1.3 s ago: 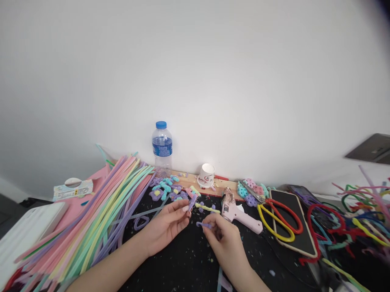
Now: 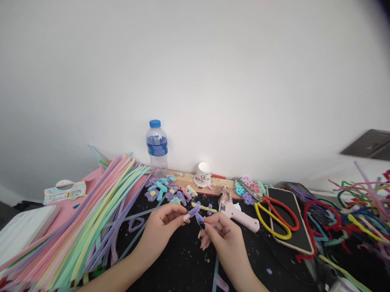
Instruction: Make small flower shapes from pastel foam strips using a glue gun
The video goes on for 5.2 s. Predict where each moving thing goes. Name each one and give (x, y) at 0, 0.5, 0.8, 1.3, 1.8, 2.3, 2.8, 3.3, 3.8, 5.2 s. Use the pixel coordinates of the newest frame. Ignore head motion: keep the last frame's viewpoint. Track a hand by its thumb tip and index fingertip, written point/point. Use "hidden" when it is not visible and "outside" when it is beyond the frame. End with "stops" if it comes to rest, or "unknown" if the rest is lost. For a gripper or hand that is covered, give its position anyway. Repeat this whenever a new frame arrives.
small folded purple piece: (200, 219) (200, 220) (199, 220) (201, 218) (202, 220) (202, 216) (200, 220) (196, 222) (195, 223) (194, 224)
right hand: (203, 221)/(204, 224) (202, 221)/(204, 225) (202, 221)/(204, 225) (205, 223)/(204, 227) (209, 225)/(206, 234) (206, 220)/(205, 226) (203, 220)/(203, 227) (197, 228)/(199, 229) (195, 230)/(197, 227) (194, 229)/(195, 229)

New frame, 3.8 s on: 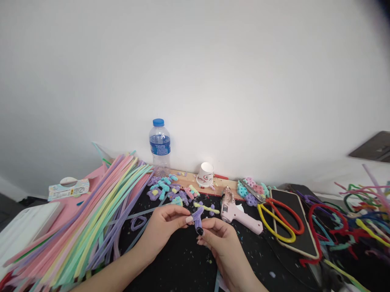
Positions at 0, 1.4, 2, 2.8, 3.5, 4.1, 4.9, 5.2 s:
small folded purple piece: (197, 213) (197, 213) (195, 215) (194, 215) (194, 214) (193, 216) (194, 213) (197, 223)
small folded purple piece: (198, 224) (197, 225) (195, 226) (197, 225) (196, 226) (195, 227) (195, 225) (192, 234)
left hand: (192, 217)/(191, 216) (192, 219)/(191, 215) (192, 219)/(191, 215) (190, 214)/(191, 213) (192, 218)/(185, 234) (193, 218)/(185, 236) (192, 214)/(186, 226) (197, 218)/(189, 227)
right hand: (198, 230)/(199, 228) (196, 230)/(198, 229) (195, 232)/(198, 231) (196, 230)/(199, 231) (196, 231)/(197, 231) (195, 232)/(196, 232) (220, 210)/(214, 214) (234, 204)/(228, 207)

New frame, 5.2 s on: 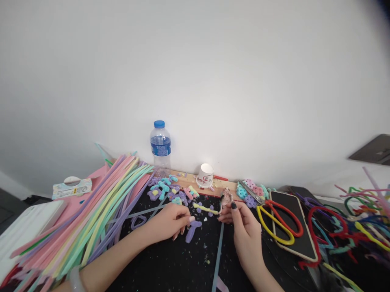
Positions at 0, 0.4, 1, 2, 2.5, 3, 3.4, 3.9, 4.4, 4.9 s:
small folded purple piece: (191, 234) (191, 226) stops
long purple fuzzy strip: hidden hidden hidden hidden hidden hidden hidden (127, 238) (220, 246) (225, 243)
left hand: (196, 218)/(187, 228) (192, 210)/(183, 221) (186, 210)/(181, 221) (165, 198)/(170, 187) (140, 179)/(143, 174) (139, 193)/(139, 195) (139, 189)/(133, 197) (142, 187)/(139, 202) (203, 207)/(204, 217) (208, 214)/(206, 225)
right hand: (232, 205)/(227, 208) (231, 206)/(226, 209) (233, 208)/(227, 209) (226, 212)/(222, 215) (225, 214)/(220, 218) (222, 215)/(218, 222) (221, 216)/(219, 225) (220, 221)/(215, 226) (219, 238)/(224, 260) (216, 235)/(219, 251)

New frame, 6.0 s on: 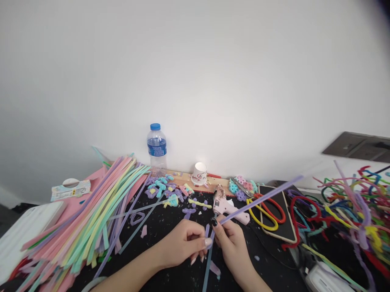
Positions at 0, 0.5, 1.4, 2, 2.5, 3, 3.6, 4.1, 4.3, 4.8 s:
long purple fuzzy strip: (244, 208) (228, 204) (238, 209) (245, 212) (257, 214) (255, 222) (260, 237) (256, 229) (250, 226) (239, 227)
left hand: (213, 242)/(201, 255) (211, 260)/(198, 271) (206, 234)/(203, 243) (206, 232)/(201, 241) (205, 232)/(198, 242) (202, 229)/(198, 239) (203, 225)/(205, 232) (206, 234)/(207, 239) (209, 248)/(203, 249) (201, 217)/(194, 223)
right hand: (213, 221)/(216, 237) (206, 230)/(211, 247) (214, 222)/(215, 237) (213, 223)/(211, 236) (214, 223)/(215, 239) (214, 223)/(215, 239) (216, 219)/(221, 236) (210, 223)/(216, 240) (206, 227)/(213, 245) (217, 216)/(222, 236)

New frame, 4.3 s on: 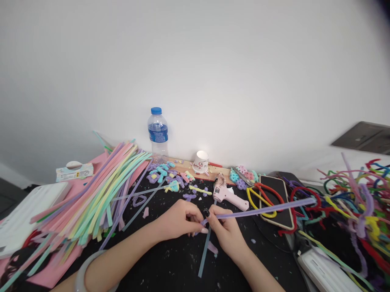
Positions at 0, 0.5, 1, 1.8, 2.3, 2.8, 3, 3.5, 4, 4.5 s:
long purple fuzzy strip: (250, 213) (239, 212) (235, 212) (232, 211) (229, 210) (227, 212) (224, 213) (224, 212) (218, 207) (224, 206)
left hand: (208, 230)/(203, 231) (202, 202)/(195, 207) (201, 202)/(196, 192) (201, 202)/(200, 202) (199, 196)/(198, 191) (198, 194)/(199, 204) (199, 195)/(199, 204) (204, 204)/(196, 216) (207, 243)/(198, 248) (208, 229)/(202, 237)
right hand: (207, 211)/(212, 228) (218, 202)/(222, 220) (213, 204)/(218, 220) (212, 204)/(218, 221) (216, 202)/(219, 218) (212, 204)/(214, 220) (209, 206)/(211, 221) (211, 205)/(213, 221) (206, 211)/(213, 228) (212, 205)/(217, 223)

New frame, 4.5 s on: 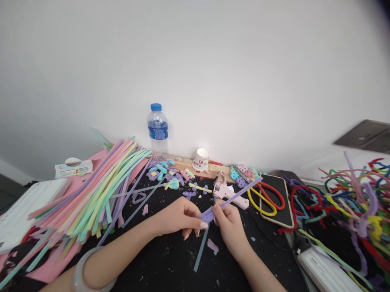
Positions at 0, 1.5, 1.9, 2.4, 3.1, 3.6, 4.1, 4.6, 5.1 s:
long purple fuzzy strip: (224, 204) (222, 206) (218, 209) (211, 213) (213, 210) (211, 211) (206, 204) (202, 208) (206, 217)
left hand: (207, 226)/(202, 234) (206, 222)/(203, 223) (207, 226)/(203, 223) (206, 230)/(200, 233) (204, 208)/(200, 204) (203, 205)/(200, 207) (202, 202)/(203, 199) (203, 201)/(199, 207) (209, 223)/(200, 229)
right hand: (211, 203)/(217, 221) (210, 204)/(216, 220) (206, 208)/(214, 223) (202, 213)/(206, 228) (211, 204)/(217, 218) (209, 205)/(216, 220) (212, 204)/(215, 218) (203, 211)/(210, 225) (211, 204)/(215, 221)

